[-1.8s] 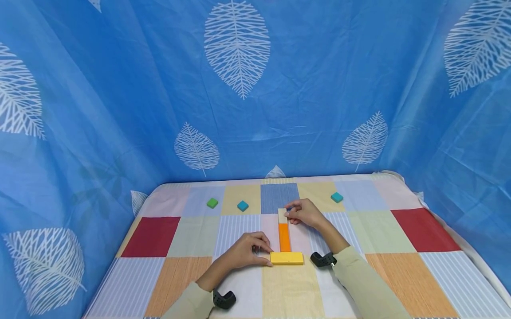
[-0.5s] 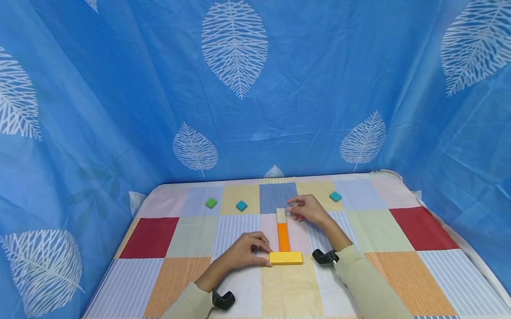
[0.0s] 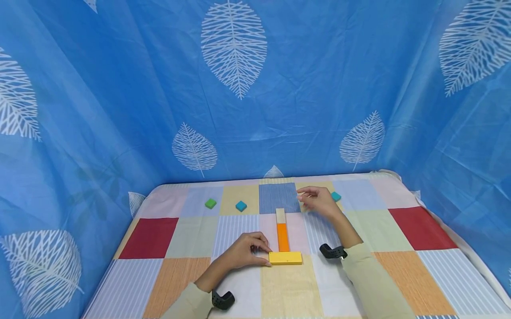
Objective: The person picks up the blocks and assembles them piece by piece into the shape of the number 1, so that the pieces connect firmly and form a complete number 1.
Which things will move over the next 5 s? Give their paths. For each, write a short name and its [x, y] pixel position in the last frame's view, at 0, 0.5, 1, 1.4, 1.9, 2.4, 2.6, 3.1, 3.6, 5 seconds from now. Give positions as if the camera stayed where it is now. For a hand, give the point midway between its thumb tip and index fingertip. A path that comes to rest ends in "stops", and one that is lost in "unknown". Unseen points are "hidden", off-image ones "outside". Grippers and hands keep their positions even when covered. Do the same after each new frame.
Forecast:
right hand: [300, 195] [316, 188] [329, 186] [337, 190] [340, 192] [338, 195] stops

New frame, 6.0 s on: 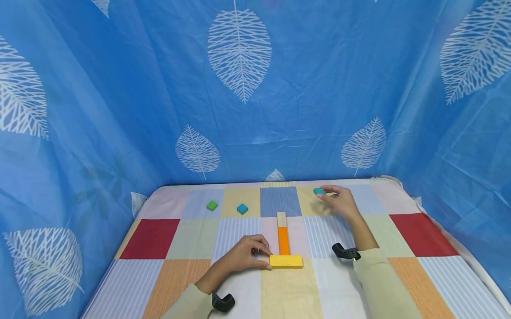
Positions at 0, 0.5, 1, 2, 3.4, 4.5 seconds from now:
teal square block: [319, 191] [312, 192] [303, 195] [289, 198] [285, 203] [282, 205]
right hand: [322, 191] [316, 192] [305, 196] [290, 199] [288, 200] [285, 204]

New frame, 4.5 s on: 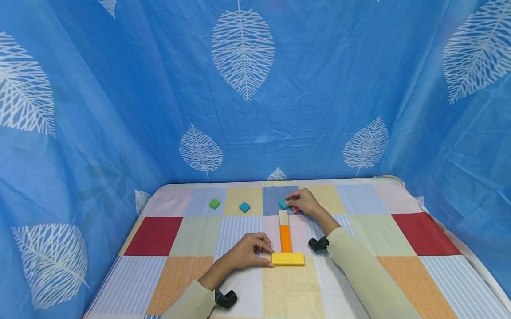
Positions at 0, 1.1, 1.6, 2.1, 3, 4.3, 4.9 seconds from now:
left hand: [276, 263] [276, 262] [276, 262] [277, 261] [273, 251] [252, 222] [248, 207]

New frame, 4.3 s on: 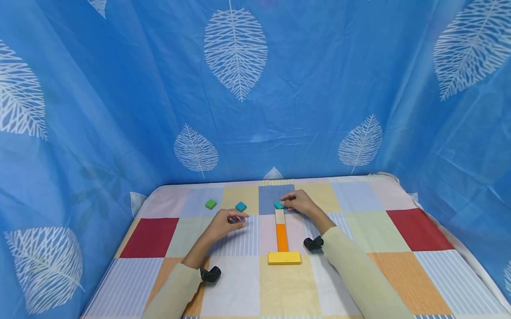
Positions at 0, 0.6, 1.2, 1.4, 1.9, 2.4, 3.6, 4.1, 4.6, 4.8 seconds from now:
teal square block: [241, 206] [241, 206] [241, 207] [241, 206] [241, 206] [241, 206] [253, 204] [260, 206] [264, 207] [265, 208]
left hand: [248, 221] [244, 206] [243, 208] [243, 208] [243, 208] [244, 209] [257, 206] [263, 207] [267, 209] [268, 210]

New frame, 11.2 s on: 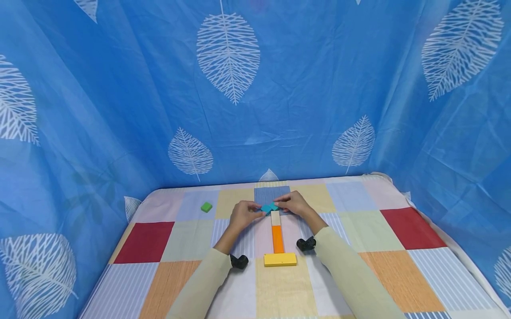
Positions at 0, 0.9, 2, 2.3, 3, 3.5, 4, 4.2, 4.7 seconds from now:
left hand: [265, 211] [251, 203] [226, 198] [219, 199] [208, 202] [207, 206] stops

